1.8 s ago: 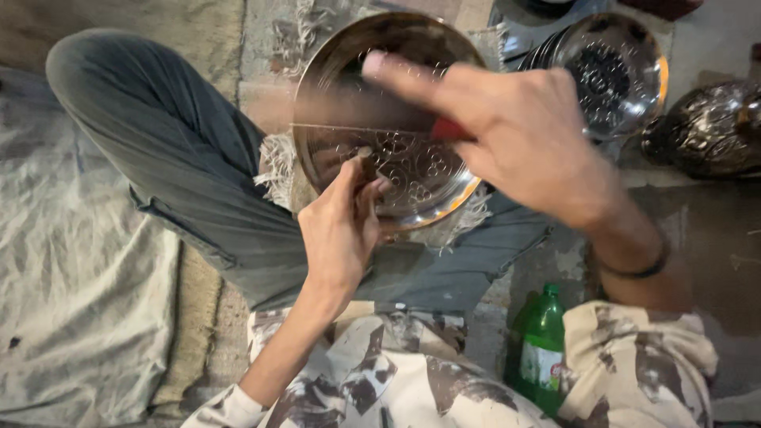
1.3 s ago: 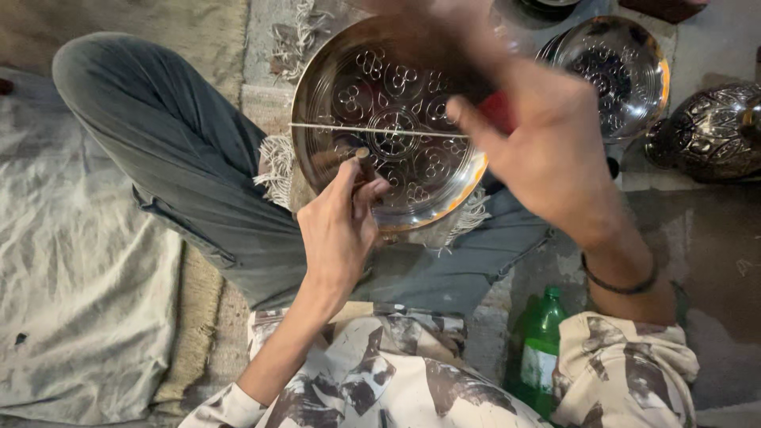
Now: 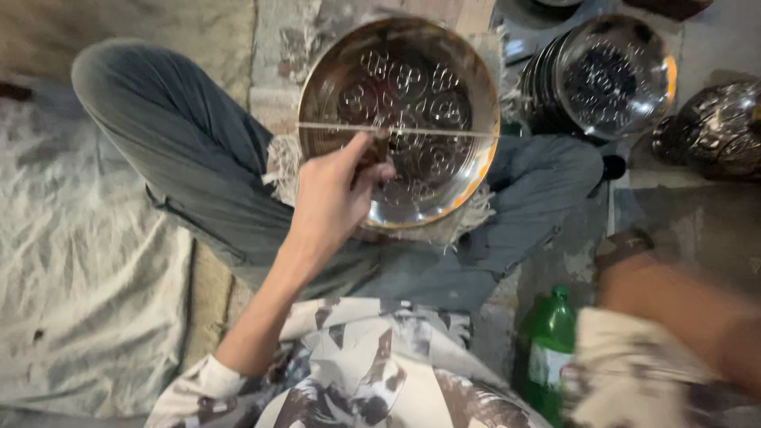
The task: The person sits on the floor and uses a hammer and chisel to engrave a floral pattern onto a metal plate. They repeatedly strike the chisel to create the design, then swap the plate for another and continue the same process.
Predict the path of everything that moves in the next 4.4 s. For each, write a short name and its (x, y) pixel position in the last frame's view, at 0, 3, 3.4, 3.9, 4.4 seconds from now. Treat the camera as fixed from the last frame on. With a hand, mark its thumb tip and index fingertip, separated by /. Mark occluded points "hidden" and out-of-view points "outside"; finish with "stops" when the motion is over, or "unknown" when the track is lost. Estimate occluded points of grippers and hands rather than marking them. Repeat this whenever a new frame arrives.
wooden mallet stick with red end: hidden hidden hidden (572, 108) (569, 173)
small metal chisel: (383, 145) (384, 115) (403, 120) (409, 105) (416, 119)
left hand: (382, 168)/(379, 140) (387, 140)/(388, 116) (404, 146)/(408, 114) (380, 131)/(411, 94) (409, 142)/(422, 113)

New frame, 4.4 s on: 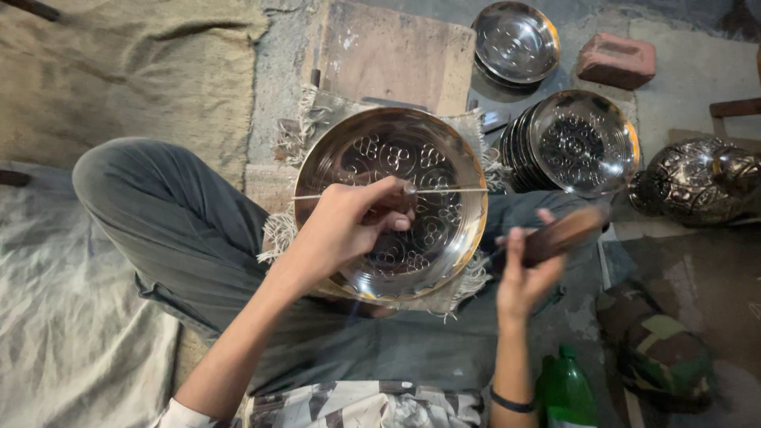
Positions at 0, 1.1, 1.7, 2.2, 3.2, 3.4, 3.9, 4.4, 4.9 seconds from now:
wooden mallet stick with red end: (554, 238) (420, 163) (438, 166) (460, 209) (498, 213) (514, 162) (393, 178) (372, 180) (396, 157)
small metal chisel: (404, 200) (389, 202) (398, 206) (407, 214) (395, 206) (395, 206) (376, 209) (369, 217) (385, 212)
left hand: (399, 221)/(409, 194) (375, 223)/(387, 199) (378, 227)/(399, 199) (393, 236)/(414, 210) (367, 231)/(394, 198) (369, 231)/(393, 201) (370, 225)/(376, 196) (360, 237)/(367, 216) (365, 243)/(383, 210)
right hand: (512, 232)/(540, 214) (475, 191)/(454, 133) (483, 209)/(468, 151) (503, 242)/(499, 190) (510, 236)/(533, 195) (492, 205)/(510, 151) (467, 196)/(419, 143) (443, 181)/(384, 135) (452, 198)/(441, 123)

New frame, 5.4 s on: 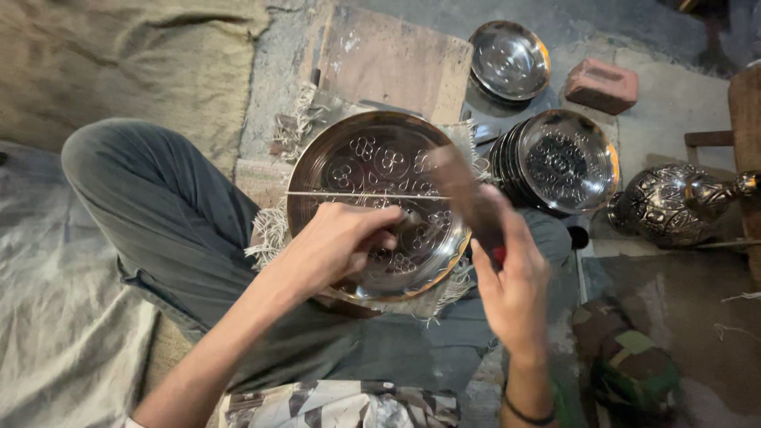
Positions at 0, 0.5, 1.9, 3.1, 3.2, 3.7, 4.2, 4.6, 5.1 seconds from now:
wooden mallet stick with red end: (467, 204) (459, 267) (426, 155) (351, 151) (337, 190) (370, 150) (404, 156) (499, 213) (465, 283)
small metal chisel: (404, 224) (416, 251) (382, 211) (352, 214) (350, 223) (360, 218) (378, 219) (403, 237) (408, 263)
left hand: (374, 243)/(398, 219) (387, 263)/(422, 247) (349, 240)/(377, 210) (349, 235)/(349, 209) (348, 242)/(352, 213) (347, 245)/(359, 209) (354, 251)/(377, 219) (363, 259)/(403, 232) (380, 275)/(412, 261)
right hand: (477, 251)/(475, 191) (468, 297)/(488, 258) (433, 210)/(445, 156) (419, 200)/(395, 132) (422, 210)/(381, 151) (432, 210)/(408, 148) (428, 220)/(410, 152) (466, 270)/(491, 218) (455, 318)/(485, 282)

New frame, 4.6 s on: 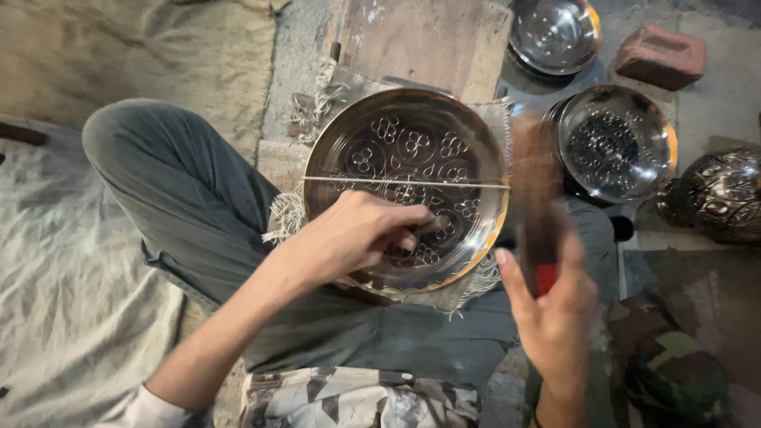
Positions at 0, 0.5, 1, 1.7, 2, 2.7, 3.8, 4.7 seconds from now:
wooden mallet stick with red end: (537, 202) (494, 276) (570, 235) (431, 151) (391, 183) (563, 145) hidden hidden
small metal chisel: (428, 226) (432, 253) (389, 218) (384, 203) (376, 218) (316, 202) (452, 228) (573, 154)
left hand: (385, 247)/(428, 220) (402, 265)/(437, 252) (365, 238)/(392, 207) (376, 220)/(378, 204) (368, 232)/(381, 200) (334, 207)/(325, 192) (439, 245)/(467, 167) (223, 83)/(223, 81)
right hand: (496, 264)/(527, 208) (481, 313)/(517, 276) (515, 272)/(573, 247) (453, 189)/(464, 128) (454, 200)/(413, 140) (520, 199)/(573, 164) (464, 251)/(477, 247) (567, 168)/(571, 144)

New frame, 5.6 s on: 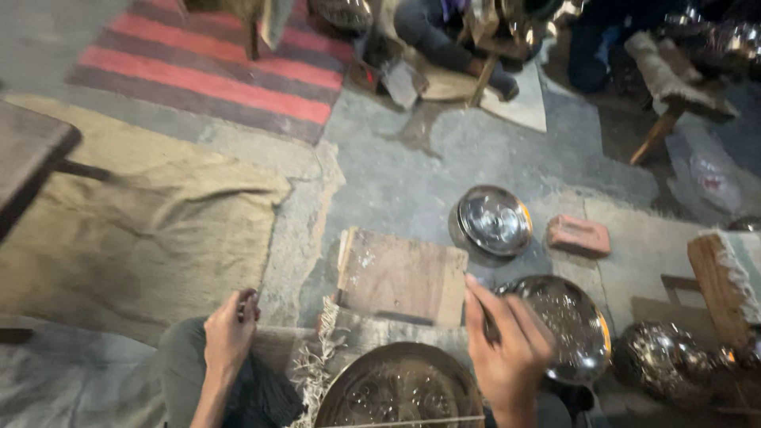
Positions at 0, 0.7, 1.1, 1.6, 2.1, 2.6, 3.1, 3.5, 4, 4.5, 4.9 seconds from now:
small metal chisel: (485, 321) (481, 303) (475, 311) (479, 342) (455, 360) (466, 368) (480, 405) outside outside outside outside
left hand: (261, 278)/(259, 272) (247, 281)/(244, 274) (251, 280)/(247, 271) (268, 275)/(265, 270) (269, 281)/(265, 270) (256, 297)/(252, 290) (248, 320)/(246, 309) outside outside outside outside
right hand: (469, 289)/(473, 276) (461, 285)/(469, 270) (459, 298)/(468, 283) (466, 331)/(475, 313) (438, 350)/(449, 327) (444, 351)/(452, 332) (464, 394)/(469, 369) outside outside outside outside

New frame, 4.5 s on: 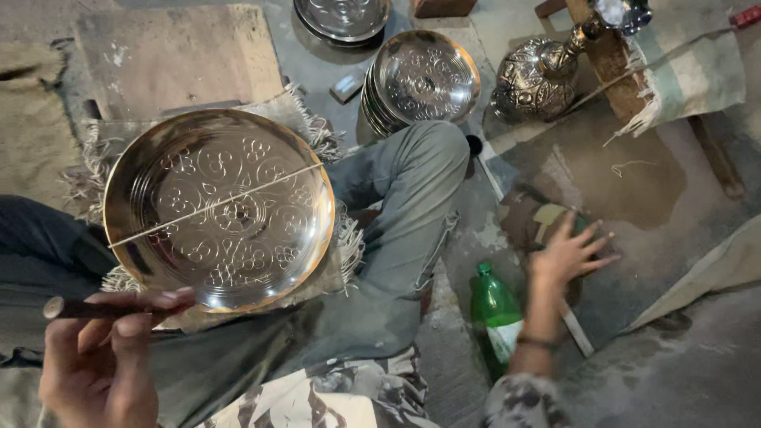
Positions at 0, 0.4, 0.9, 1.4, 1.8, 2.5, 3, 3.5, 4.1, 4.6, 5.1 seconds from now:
small metal chisel: (107, 309) (126, 290) (111, 307) (140, 291) (107, 325) (139, 320) (101, 320) (77, 339) (35, 341) (23, 334) (58, 326)
camouflage cap: (547, 228) (620, 198) (550, 238) stops
left hand: (129, 306)/(125, 297) (148, 290)/(142, 282) (140, 308)/(136, 301) (160, 299)/(155, 284) (124, 319)/(122, 308) (153, 319)/(152, 303) (123, 320)/(119, 304) (100, 334)/(92, 316) (68, 340)/(52, 322) (49, 333)/(35, 320) (80, 326)/(69, 310)
right hand: (531, 244)/(576, 198) (622, 227)/(668, 190) (471, 309)/(484, 246) (432, 193)/(443, 157) (342, 219)/(333, 178) (335, 145)/(340, 118) (316, 139)/(325, 122) (315, 162)/(304, 172) (341, 228)/(344, 196) (381, 194)/(399, 157) (386, 198)/(402, 176)

